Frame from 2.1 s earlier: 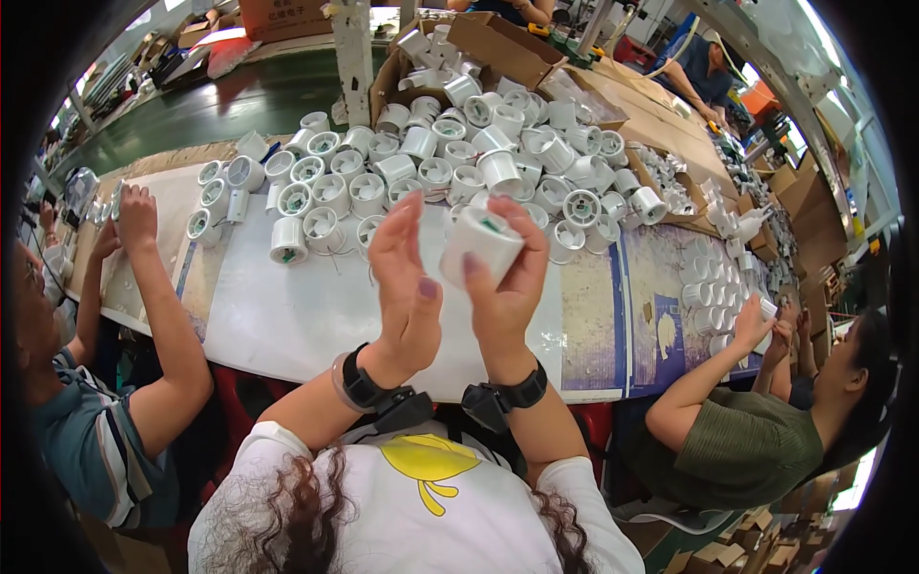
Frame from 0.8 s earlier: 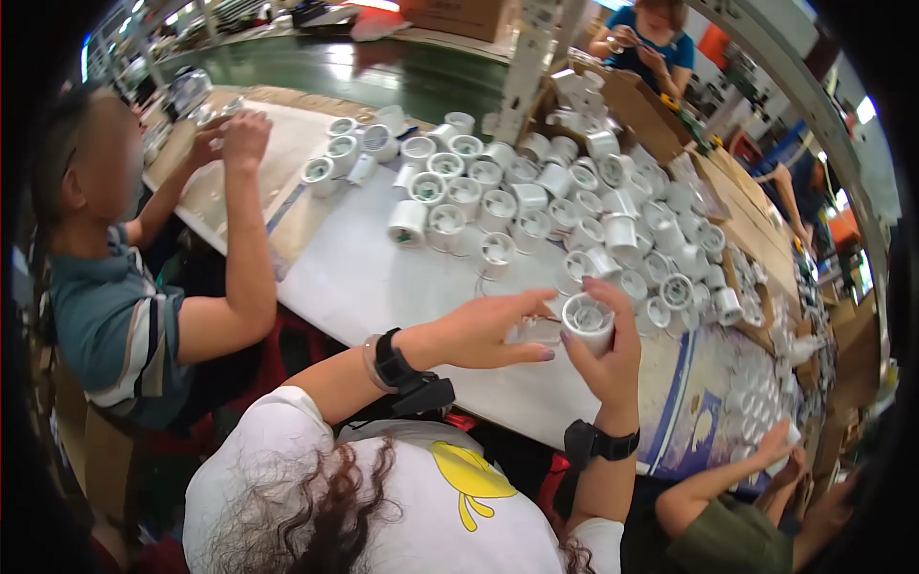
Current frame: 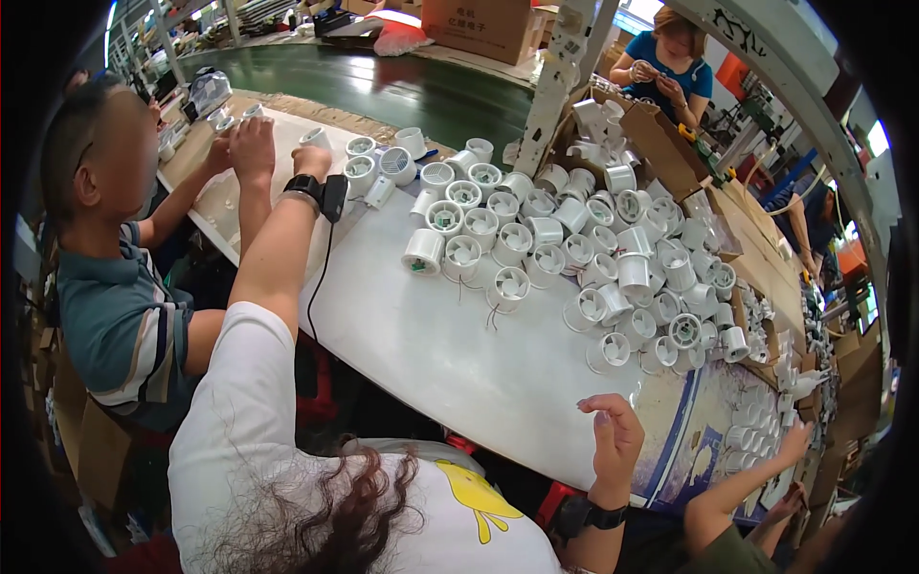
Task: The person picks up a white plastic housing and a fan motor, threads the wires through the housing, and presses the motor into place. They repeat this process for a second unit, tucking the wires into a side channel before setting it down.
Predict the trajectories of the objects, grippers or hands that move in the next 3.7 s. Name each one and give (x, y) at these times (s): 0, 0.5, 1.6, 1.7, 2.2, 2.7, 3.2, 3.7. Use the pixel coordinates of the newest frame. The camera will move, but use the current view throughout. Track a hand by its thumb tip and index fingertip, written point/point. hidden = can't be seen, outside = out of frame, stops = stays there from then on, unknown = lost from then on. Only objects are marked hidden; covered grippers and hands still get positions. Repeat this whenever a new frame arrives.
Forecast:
white plastic fan housing with handle: (395, 168) (395, 168) (391, 166) (399, 166) (455, 186) (501, 299) (517, 338) (520, 335)
white fan motor with wires: (359, 172) (344, 189) (512, 363) (512, 363) (515, 364) (527, 413) hidden hidden
left hand: (321, 144)/(304, 146) (354, 193)/(333, 175) (385, 194)/(364, 172) (392, 194)/(370, 174) (435, 241)/(441, 209) (468, 348)/(504, 297) (488, 370)/(509, 322) (498, 360)/(519, 322)
right hand: (601, 412)/(590, 406) (571, 423)/(561, 416) (545, 417)/(542, 410) (545, 417)/(543, 409) (516, 379)/(528, 341) (516, 414)/(513, 375) (565, 405)/(559, 378) (564, 392)/(561, 387)

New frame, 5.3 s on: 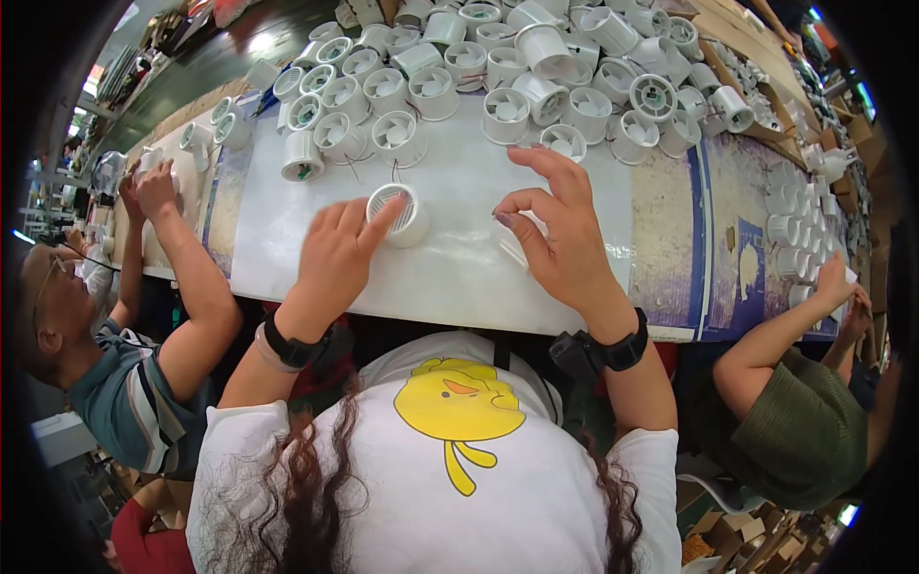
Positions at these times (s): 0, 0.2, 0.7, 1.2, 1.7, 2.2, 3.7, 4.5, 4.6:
white plastic fan housing with handle: (396, 215) (394, 181) (467, 196) (461, 183) (469, 190) (466, 188) (467, 203) (469, 191) (472, 192)
white fan motor with wires: (488, 257) (488, 257) (488, 257) (488, 257) (488, 257) (488, 257) (488, 257) (488, 257) (502, 242)
left hand: (331, 227)/(350, 179) (370, 232)/(385, 170) (435, 234)/(454, 172) (434, 227)/(448, 164) (454, 222)/(453, 168) (449, 227)/(444, 163) (444, 236)/(454, 172) (450, 229)/(449, 170) (454, 230)/(452, 170)
right hand: (512, 219)/(509, 214) (502, 222)/(500, 216) (477, 225)/(469, 215) (476, 235)/(458, 223) (486, 228)/(478, 209) (495, 219)/(492, 208) (477, 231)/(470, 227) (492, 270)/(501, 217) (506, 276)/(517, 221)

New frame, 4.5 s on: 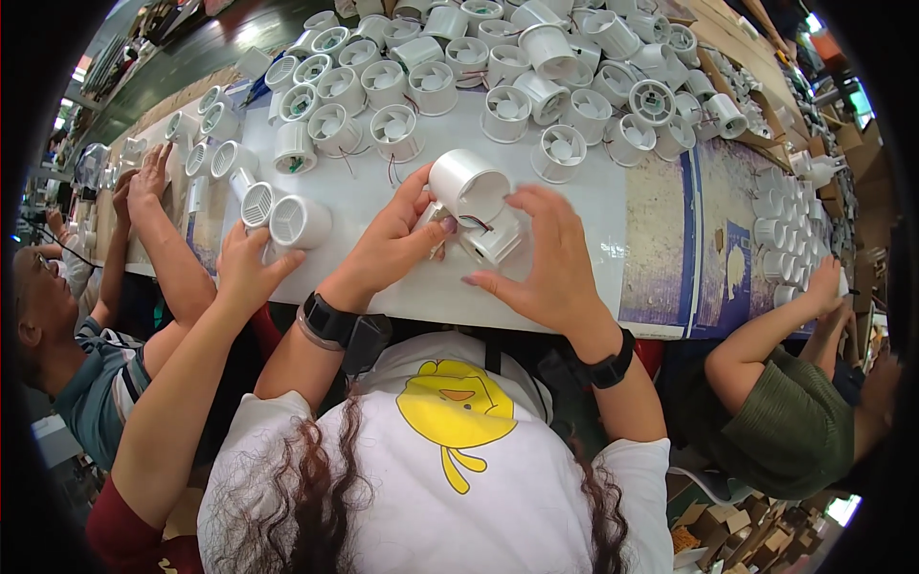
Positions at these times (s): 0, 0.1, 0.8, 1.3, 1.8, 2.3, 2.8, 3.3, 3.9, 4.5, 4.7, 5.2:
white plastic fan housing with handle: (468, 187) (471, 188) (492, 227) (489, 214) (499, 205) (508, 204) (507, 206) (511, 219) (518, 237) (515, 250) (511, 247) (501, 239)
white fan motor with wires: (495, 238) (501, 239) (524, 212) (502, 201) (504, 198) (511, 197) (511, 197) (519, 210) (535, 205) hidden hidden hidden
left hand: (448, 225)/(447, 165) (453, 226)/(450, 165) (480, 240)/(480, 217) (481, 237)/(465, 207) (483, 231)/(479, 225) (490, 231)/(486, 225) (484, 232)/(485, 223) (474, 259)/(475, 241) (484, 175)/(528, 163) (496, 180)/(505, 144) (489, 182)/(497, 145) (480, 175)/(481, 136)
right hand: (490, 267)/(502, 214) (505, 273)/(517, 218) (525, 205)/(510, 172) (508, 227)/(480, 176) (507, 227)/(482, 179) (512, 229)/(490, 178) (534, 224)/(484, 191) (537, 245)/(492, 203) (548, 238)/(505, 190) (523, 196)/(489, 186) (516, 196)/(483, 186) (517, 180)/(489, 161)

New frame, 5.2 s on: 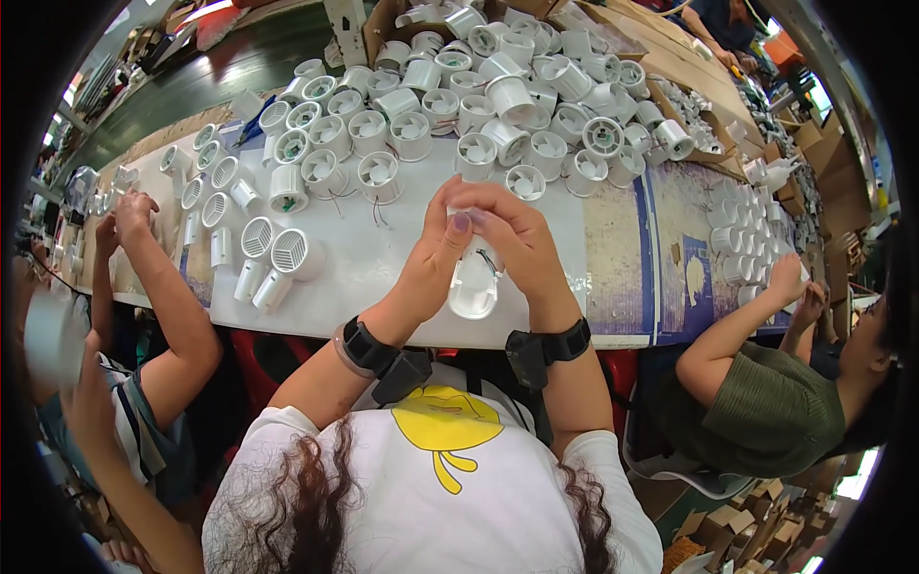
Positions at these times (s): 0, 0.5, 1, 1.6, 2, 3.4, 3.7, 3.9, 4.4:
white plastic fan housing with handle: (477, 267) (461, 227) (471, 252) (470, 262) (470, 264) (454, 260) (457, 261) (450, 258) (477, 266)
left hand: (458, 213)/(457, 179) (472, 220)/(445, 160) (483, 283)/(474, 204) (477, 280)/(476, 227) (481, 281)/(479, 228) (472, 297)/(462, 215) (471, 294)/(460, 214) (475, 291)/(454, 210) (496, 289)/(454, 176)
right hand: (489, 216)/(465, 200) (492, 251)/(496, 235) (495, 241)/(498, 243) (492, 230)/(496, 241) (490, 237)/(496, 259) (462, 228)/(459, 208) (462, 231)/(464, 224) (473, 218)/(465, 214) (493, 232)/(460, 219)

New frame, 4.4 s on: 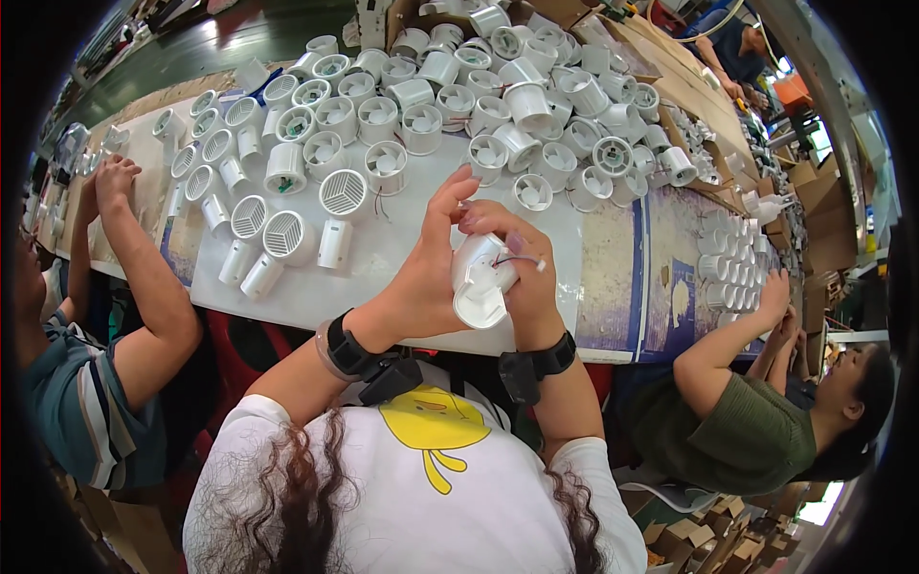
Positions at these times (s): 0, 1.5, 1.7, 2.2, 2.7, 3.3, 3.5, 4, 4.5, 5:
white plastic fan housing with handle: (482, 273) (476, 276) (475, 274) (476, 269) (470, 247) (476, 252) (480, 250) (493, 260) (497, 249) (471, 234)
left hand: (496, 297)/(470, 179) (486, 290)/(467, 185) (486, 289)/(468, 189) (495, 289)/(474, 197) (495, 270)/(478, 199) (499, 269)/(489, 206) (502, 259)/(494, 200) (464, 242)/(486, 213) (487, 271)/(491, 210) (483, 276)/(473, 191)
right hand: (502, 240)/(470, 223) (486, 235)/(471, 227) (484, 236)/(471, 231) (480, 231)/(468, 226) (512, 233)/(497, 212) (528, 238)/(503, 223) (530, 225)/(506, 214) (540, 224)/(512, 219) (547, 208)/(516, 203) (490, 265)/(512, 204)

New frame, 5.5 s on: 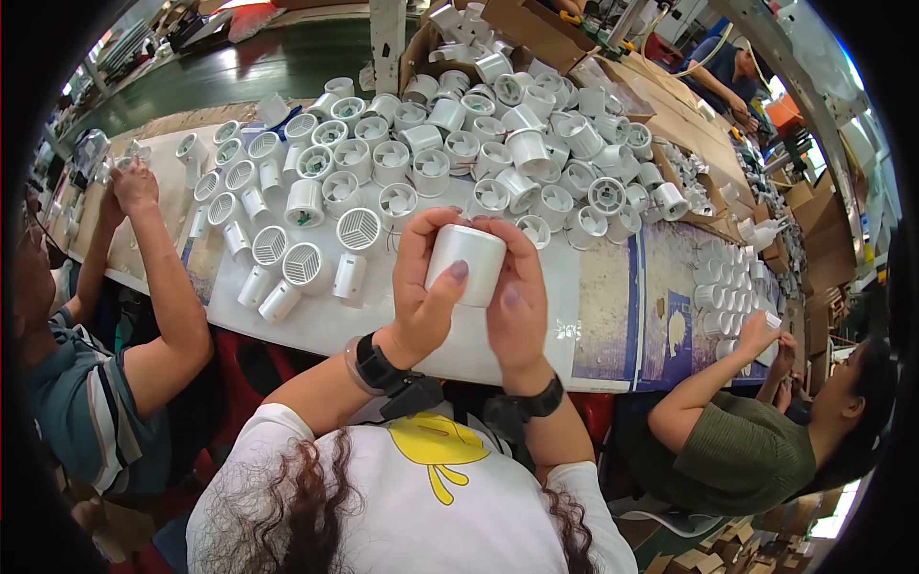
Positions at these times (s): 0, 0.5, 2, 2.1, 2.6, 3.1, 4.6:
white plastic fan housing with handle: (465, 265) (483, 260) (459, 221) (323, 97) (206, 123) (228, 135) (228, 135)
white plastic fan housing with handle: (358, 237) (358, 237) (358, 237) (358, 237) (358, 237) (358, 237) (436, 268)
white fan motor with wires: (398, 204) (398, 204) (398, 204) (398, 204) (398, 204) (398, 204) (524, 283)
left hand: (450, 265)/(456, 222) (477, 275)/(469, 223) (438, 273)/(427, 208) (326, 147)/(321, 134) (215, 136)/(214, 135) (282, 132)/(261, 118) (430, 276)/(430, 231)
right hand: (490, 285)/(487, 233) (501, 257)/(499, 222) (512, 251)/(516, 216) (540, 243)/(533, 223) (536, 264)/(526, 266) (510, 275)/(500, 273) (515, 305)/(540, 271)

